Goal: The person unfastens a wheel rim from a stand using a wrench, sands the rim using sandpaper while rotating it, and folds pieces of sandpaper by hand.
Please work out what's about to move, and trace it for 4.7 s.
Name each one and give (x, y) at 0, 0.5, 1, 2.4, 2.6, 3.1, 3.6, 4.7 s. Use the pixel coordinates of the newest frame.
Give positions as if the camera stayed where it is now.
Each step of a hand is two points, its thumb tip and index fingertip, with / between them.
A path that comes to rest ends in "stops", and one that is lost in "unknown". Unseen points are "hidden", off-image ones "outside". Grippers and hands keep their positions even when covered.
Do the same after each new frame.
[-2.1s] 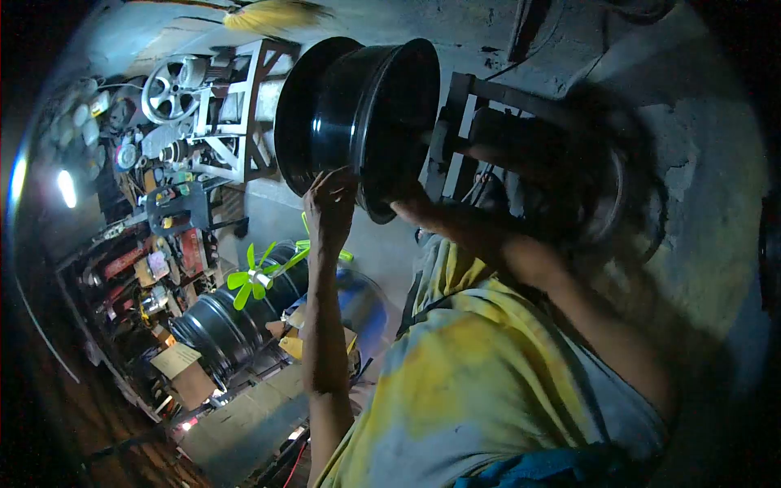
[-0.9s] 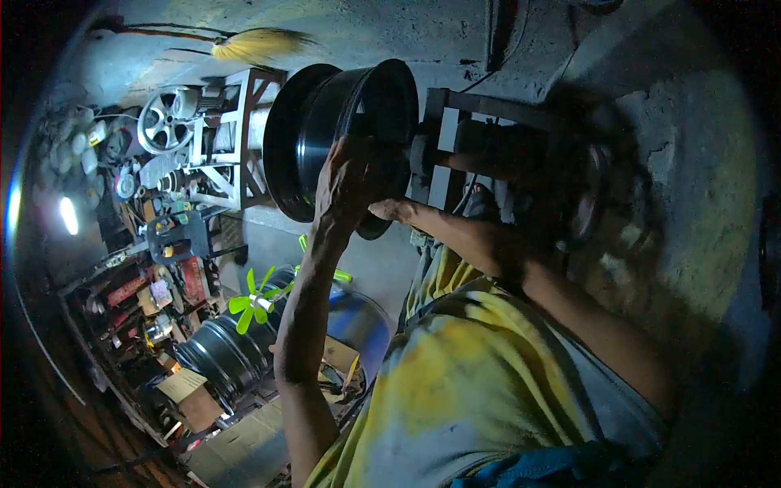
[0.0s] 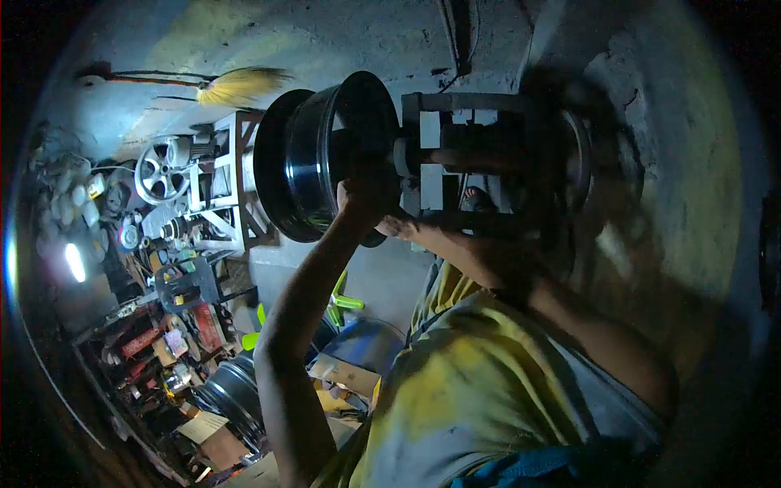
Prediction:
left hand: (389, 184)/(382, 175) (397, 197)/(400, 185) (400, 215)/(390, 186) (391, 220)/(390, 201) (392, 230)/(396, 211) (392, 202)/(391, 182) (398, 223)/(387, 209) (371, 215)/(377, 201)
right hand: (445, 220)/(404, 217) (376, 231)/(367, 201) (370, 228)/(367, 201) (369, 230)/(368, 207) (366, 230)/(365, 208) (363, 230)/(362, 208) (373, 231)/(376, 211) (362, 223)/(371, 210)

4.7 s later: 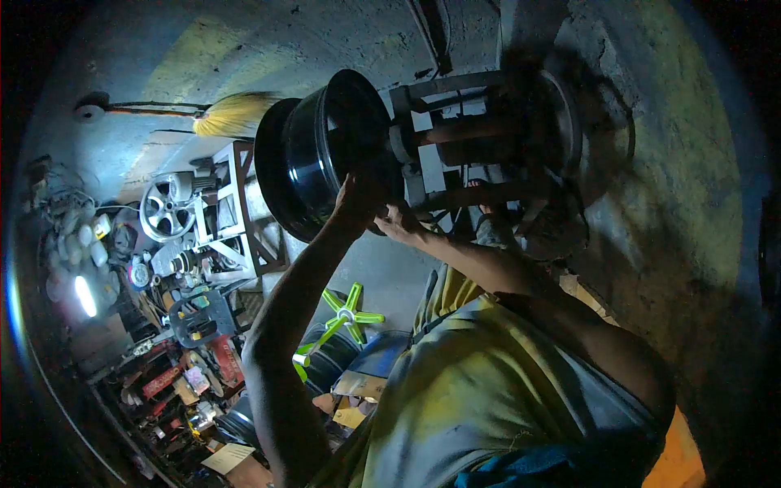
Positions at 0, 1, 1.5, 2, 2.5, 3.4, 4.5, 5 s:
black wheel rim: (327, 156) (329, 156) (330, 153) (330, 154) (326, 158) (331, 147) (320, 138) (319, 130)
left hand: (376, 202)/(380, 188) (380, 206)/(380, 200) (374, 200)/(376, 193) (371, 187)/(378, 176) (377, 212)/(384, 202) (367, 146)/(376, 141) (388, 192)/(386, 184) (384, 172)/(377, 163)
right hand: (369, 215)/(377, 203) (376, 221)/(374, 206) (371, 213)/(370, 201) (373, 214)/(372, 204) (385, 218)/(382, 205) (418, 211)/(409, 203) (408, 163)/(394, 167) (376, 156)/(362, 162)

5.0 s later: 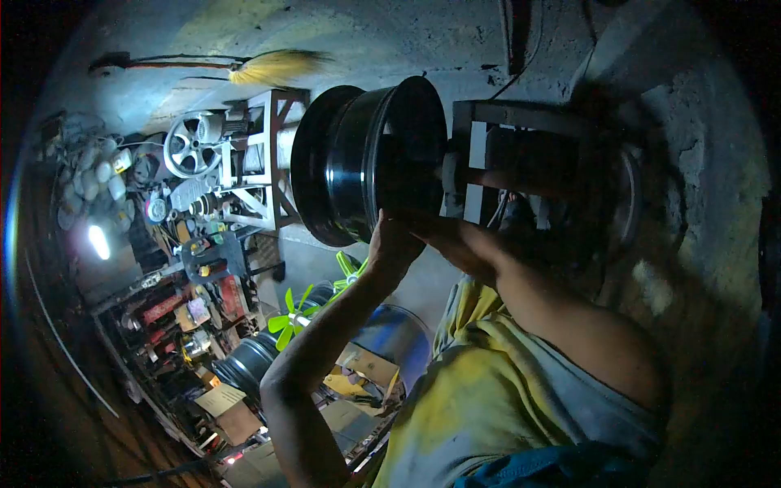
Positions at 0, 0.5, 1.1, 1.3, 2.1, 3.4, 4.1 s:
black wheel rim: (369, 161) (369, 162) (370, 163) (369, 164) (369, 160) (349, 198) (335, 208)
left hand: (428, 223)/(423, 209) (419, 228)/(417, 215) (418, 213)/(422, 199) (417, 207)/(421, 196) (403, 193)/(406, 183) (386, 227)/(387, 214) (383, 221)/(373, 202)

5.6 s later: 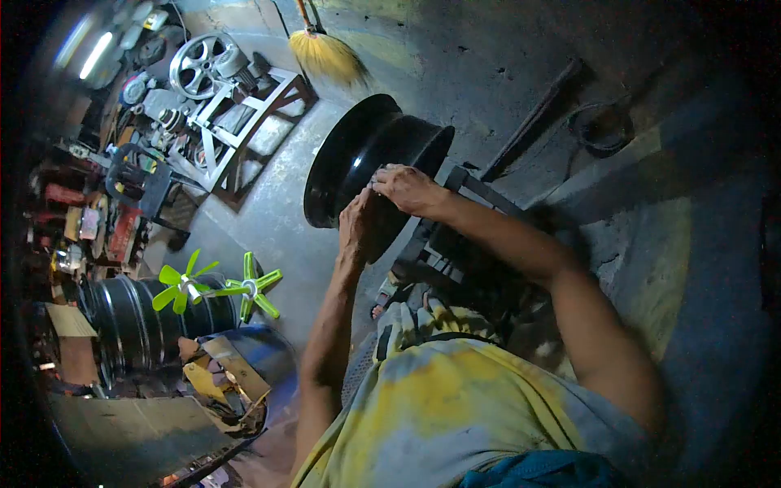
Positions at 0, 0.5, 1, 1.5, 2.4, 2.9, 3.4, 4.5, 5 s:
left hand: (379, 200)/(373, 197) (343, 190)/(342, 185) (341, 182)/(339, 174) (338, 166)/(342, 157) (335, 164)/(332, 157) (326, 159)/(326, 151) (334, 156)/(332, 150) (345, 186)/(338, 183) (361, 194)/(358, 191)
right hand: (387, 187)/(378, 184) (357, 172)/(349, 174) (352, 167)/(343, 166) (351, 159)/(345, 156) (342, 152)/(337, 150) (337, 152)/(334, 151) (343, 145)/(344, 145) (355, 175)/(348, 174) (373, 183)/(367, 180)

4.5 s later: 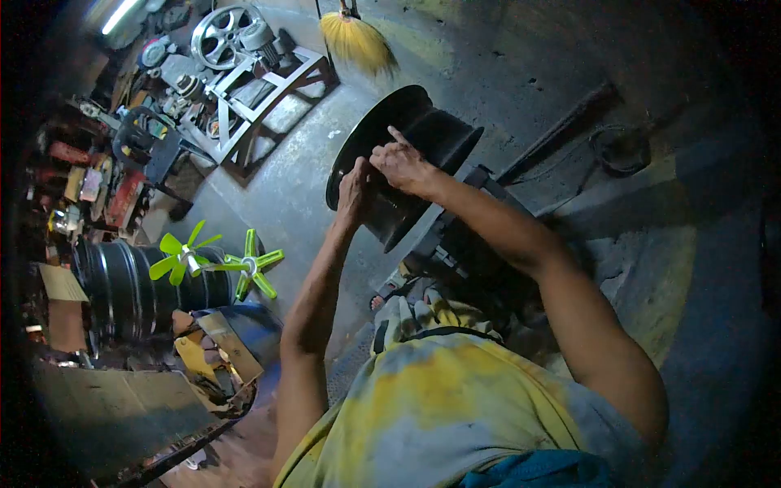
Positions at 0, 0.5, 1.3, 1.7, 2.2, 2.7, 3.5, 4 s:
dark sandpaper pieces: hidden hidden (391, 173) (381, 165) (402, 197) (407, 198) (403, 173) (397, 171)
left hand: (374, 172)/(367, 168) (390, 182)/(387, 178) (390, 191)/(388, 180) (379, 182)/(376, 178) (404, 208)/(395, 205) (401, 209)/(398, 205) (411, 185)/(396, 179) (402, 184)/(394, 181)
right hand: (385, 162)/(377, 160) (404, 172)/(397, 169) (400, 180)/(394, 174) (388, 172)/(386, 170) (414, 198)/(408, 196) (420, 196)/(412, 195) (418, 171)/(414, 170) (411, 174)/(406, 171)

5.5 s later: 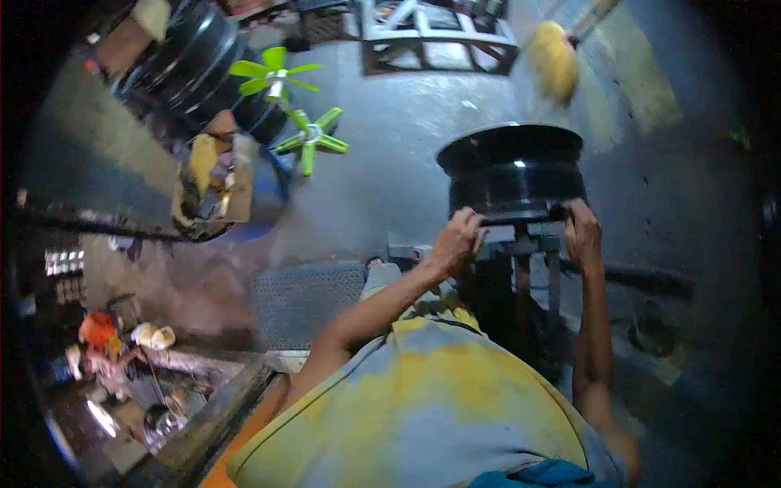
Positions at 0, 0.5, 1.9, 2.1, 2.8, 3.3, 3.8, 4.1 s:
dark sandpaper pieces: (560, 212) (366, 225) (254, 287) (239, 287) (247, 275) (226, 280) (238, 287) (245, 285)
left hand: (484, 230)/(482, 216) (338, 225)/(345, 217) (253, 300)/(256, 294) (234, 296)/(242, 294) (248, 281)/(249, 278) (206, 294)/(217, 294) (223, 294)/(233, 297) (238, 293)/(241, 288)
right hand: (572, 212)/(567, 203) (375, 216)/(372, 213) (232, 282)/(242, 273) (231, 271)/(238, 274) (244, 263)/(248, 258) (230, 249)/(240, 251) (238, 268)/(245, 262) (235, 271)/(248, 267)

